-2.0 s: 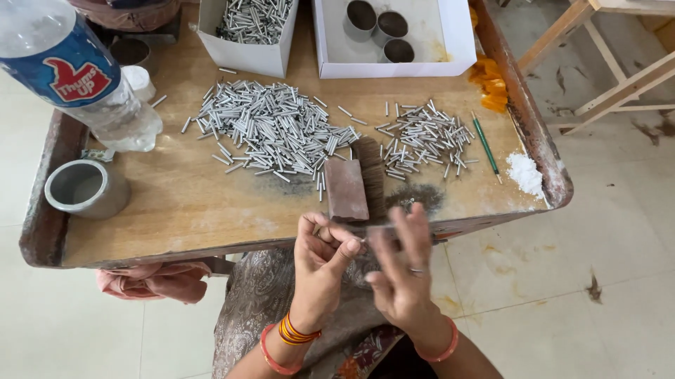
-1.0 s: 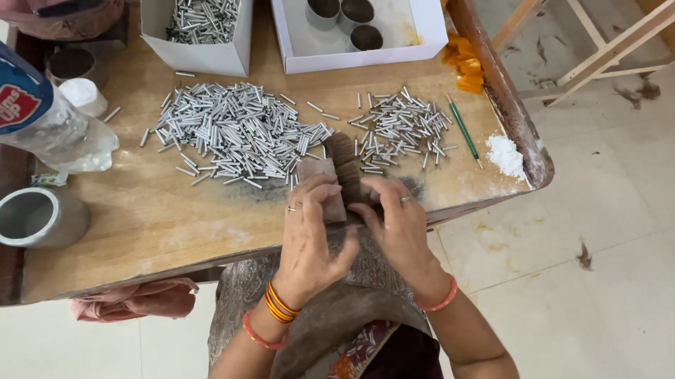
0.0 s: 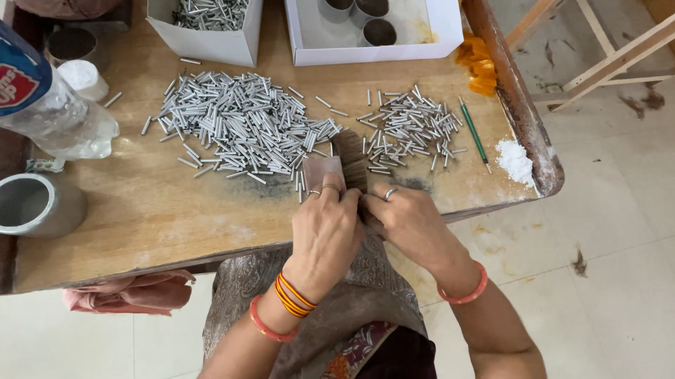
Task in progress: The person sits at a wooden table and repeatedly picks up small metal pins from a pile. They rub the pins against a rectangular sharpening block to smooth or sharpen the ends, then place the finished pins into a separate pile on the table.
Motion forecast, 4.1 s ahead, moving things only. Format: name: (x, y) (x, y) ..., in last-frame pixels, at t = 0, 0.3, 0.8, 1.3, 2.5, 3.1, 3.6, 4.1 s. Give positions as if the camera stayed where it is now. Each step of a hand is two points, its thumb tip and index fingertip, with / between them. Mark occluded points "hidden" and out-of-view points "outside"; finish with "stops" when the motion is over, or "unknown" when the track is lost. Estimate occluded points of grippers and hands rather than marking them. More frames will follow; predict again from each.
reddish rectangular block: (323, 181) (324, 181) (321, 182) (321, 195) stops
left hand: (354, 220)/(356, 200) (362, 216)/(359, 206) (359, 221)/(352, 195) (377, 264)/(361, 216) (256, 191)/(257, 186) (353, 255)/(324, 223) (341, 250)/(314, 242) (343, 256)/(307, 236)
right hand: (370, 218)/(365, 201) (369, 214)/(372, 206) (391, 226)/(394, 210) (385, 255)/(389, 244) (386, 212)/(387, 209) (371, 248)/(372, 243) (364, 263)/(367, 228) (360, 263)/(360, 248)

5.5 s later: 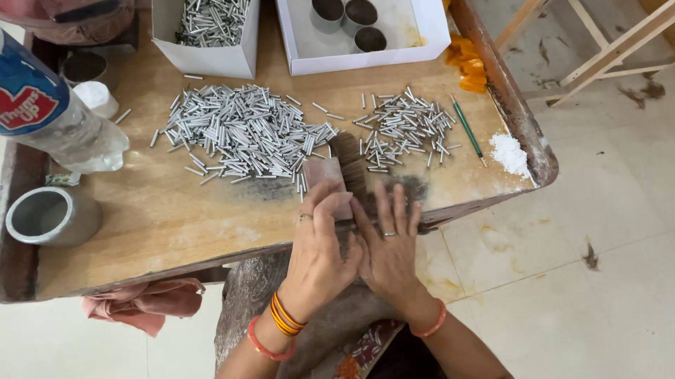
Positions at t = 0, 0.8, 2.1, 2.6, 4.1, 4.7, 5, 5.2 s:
left hand: (349, 235)/(339, 194) (354, 215)/(354, 187) (349, 253)/(344, 229) (352, 249)/(333, 219) (363, 295)/(369, 271) (337, 266)/(342, 259) (330, 264)/(330, 256) (337, 273)/(337, 265)
right hand: (363, 230)/(366, 193) (370, 213)/(362, 199) (381, 239)/(383, 228) (355, 268)/(364, 247) (387, 223)/(386, 220) (387, 220)/(385, 217) (388, 223)/(386, 221) (391, 239)/(387, 235)

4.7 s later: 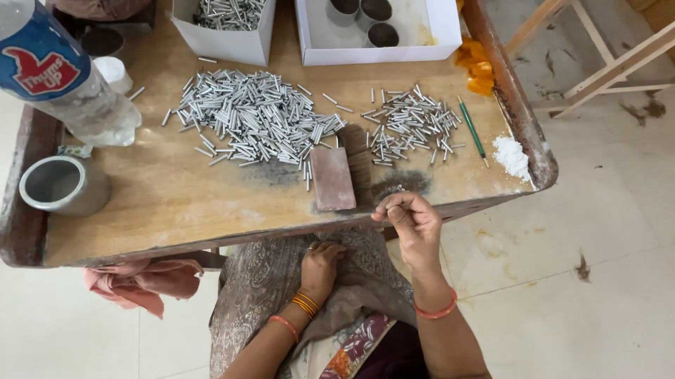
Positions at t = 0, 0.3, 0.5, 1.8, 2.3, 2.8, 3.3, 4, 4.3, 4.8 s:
bundle of brown bristles: (358, 163) (358, 163) (358, 163) (358, 163) (358, 163) (358, 163) (358, 163) (360, 183) (367, 176) (362, 171)
small metal pin: hidden hidden (346, 266) (365, 240) (356, 239) (352, 243) hidden hidden hidden hidden
left hand: (338, 255)/(343, 249) (331, 251)/(332, 244) (339, 259)/(340, 251) (357, 243)/(320, 214) (348, 241)/(311, 212) (349, 243)/(317, 213) (359, 216)/(344, 163) (370, 209)/(332, 158) (371, 211)/(330, 156) (355, 219)/(327, 164)
right hand: (392, 208)/(391, 206) (393, 212)/(391, 209) (395, 226)/(392, 223) (379, 240)/(383, 233) (360, 249)/(360, 234) (365, 245)/(362, 235) (375, 216)/(375, 180) (358, 161)/(355, 147) (415, 167)/(390, 136) (386, 215)/(386, 178)

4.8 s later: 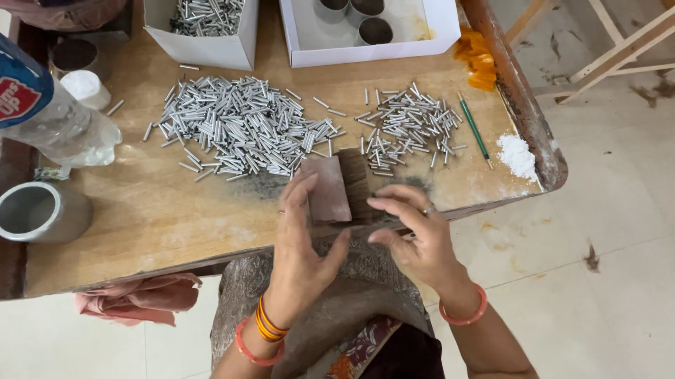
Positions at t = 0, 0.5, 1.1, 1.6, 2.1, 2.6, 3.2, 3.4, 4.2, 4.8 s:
left hand: (346, 232)/(312, 176) (360, 227)/(340, 168) (355, 212)/(356, 183) (361, 208)/(360, 193) (361, 228)/(355, 182) (380, 265)/(359, 217) (348, 261)/(337, 227) (301, 225)/(299, 209) (348, 250)/(342, 228) (349, 246)/(312, 225)
right hand: (378, 227)/(378, 187) (393, 204)/(385, 170) (372, 211)/(367, 193) (370, 209)/(374, 199) (398, 224)/(400, 210) (389, 259)/(392, 246) (358, 271)/(358, 261) (378, 228)/(377, 224) (379, 241)/(376, 236) (371, 242)/(374, 239)

